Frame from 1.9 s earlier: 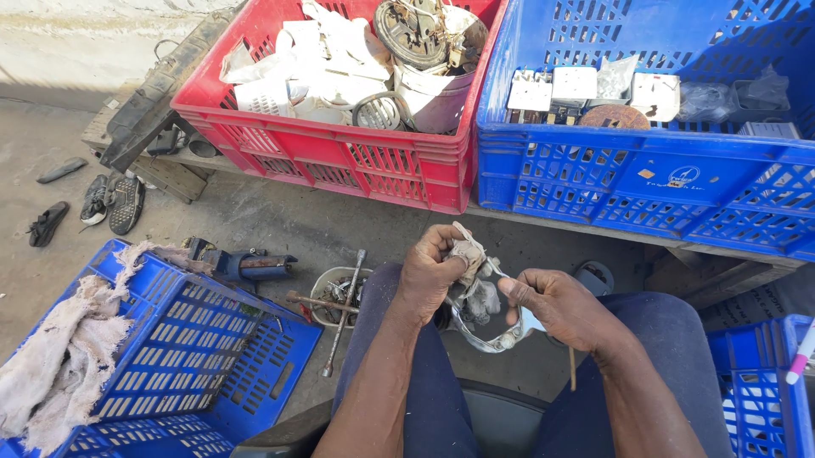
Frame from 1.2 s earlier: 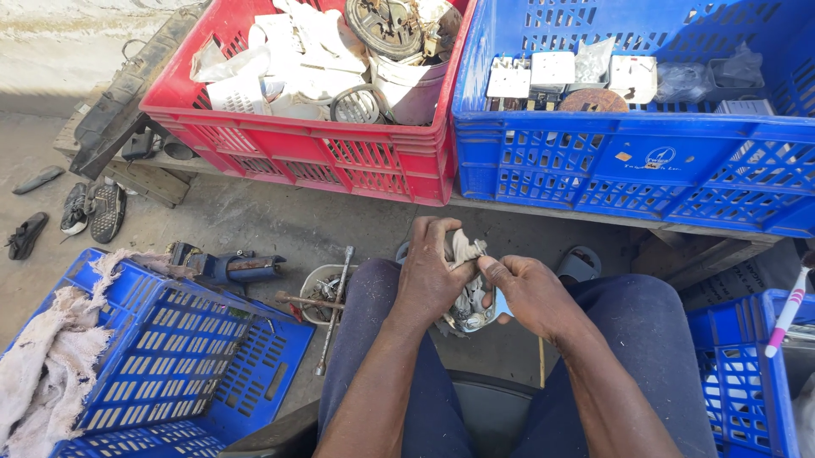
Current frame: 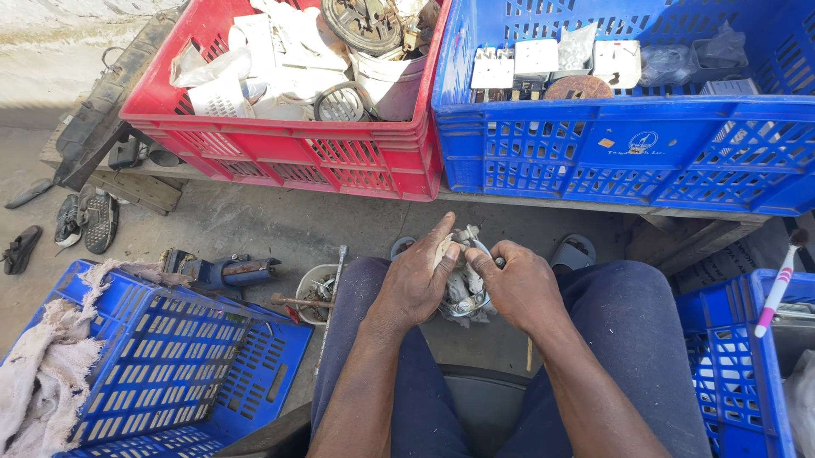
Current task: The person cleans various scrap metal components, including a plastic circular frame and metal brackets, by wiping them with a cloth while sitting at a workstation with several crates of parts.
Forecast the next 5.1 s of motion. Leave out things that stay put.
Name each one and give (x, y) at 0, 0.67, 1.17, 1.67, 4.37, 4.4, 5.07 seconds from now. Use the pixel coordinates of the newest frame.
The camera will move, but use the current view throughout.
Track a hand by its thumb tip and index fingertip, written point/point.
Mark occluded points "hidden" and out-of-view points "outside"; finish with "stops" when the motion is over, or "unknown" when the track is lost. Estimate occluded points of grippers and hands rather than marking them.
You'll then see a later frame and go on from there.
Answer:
dirty white wiping cloth: (461, 274) (461, 282) (456, 314) (451, 315) (425, 280) (427, 281) (478, 301)
circular metal frame: (466, 282) (467, 290) (457, 288) (454, 291) outside outside outside
thin wooden stick: (528, 350) (549, 323) (495, 260) hidden outside outside outside
left hand: (453, 240)/(449, 211) (439, 230)/(462, 227) (440, 239)/(451, 259) (433, 231)/(451, 255) (388, 225)/(383, 231) unknown
right hand: (474, 254)/(483, 277) (476, 243)/(488, 275) (490, 227)/(484, 264) (486, 229)/(502, 269) outside outside outside

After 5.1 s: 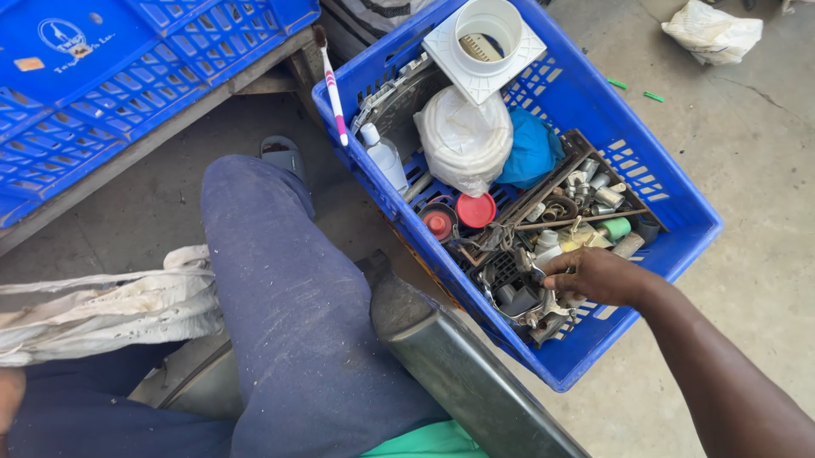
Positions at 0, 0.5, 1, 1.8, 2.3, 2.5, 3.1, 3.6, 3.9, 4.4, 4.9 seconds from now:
dirty white wiping cloth: (146, 319) (179, 305) (77, 246) outside outside outside (49, 269) outside outside outside outside
right hand: (544, 282)/(539, 283) (472, 215)/(474, 212) (32, 203)/(34, 187) outside outside outside outside outside outside outside/(30, 331) (48, 211)/(60, 251)

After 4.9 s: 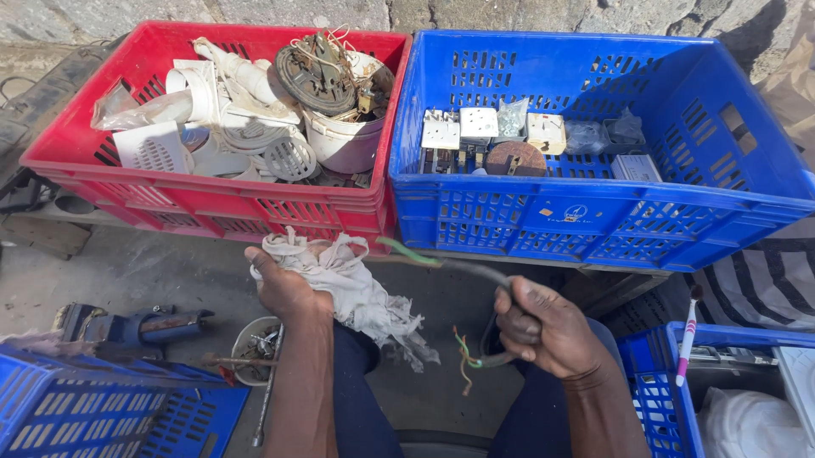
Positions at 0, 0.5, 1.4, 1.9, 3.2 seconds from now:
dirty white wiping cloth: (346, 282) (422, 322) (446, 330) (444, 353) (475, 356)
short grey electrical cable with exposed wires: (507, 290) (454, 305) (482, 299) (478, 302) (496, 223)
left hand: (260, 251)/(289, 244) (415, 266)/(427, 255) (453, 293)/(443, 281) (453, 301)/(459, 306) (500, 334)/(500, 336)
right hand: (513, 290)/(493, 311) (418, 313)/(427, 318) (462, 258)/(459, 280) (467, 242)/(456, 258) (586, 87)/(578, 123)

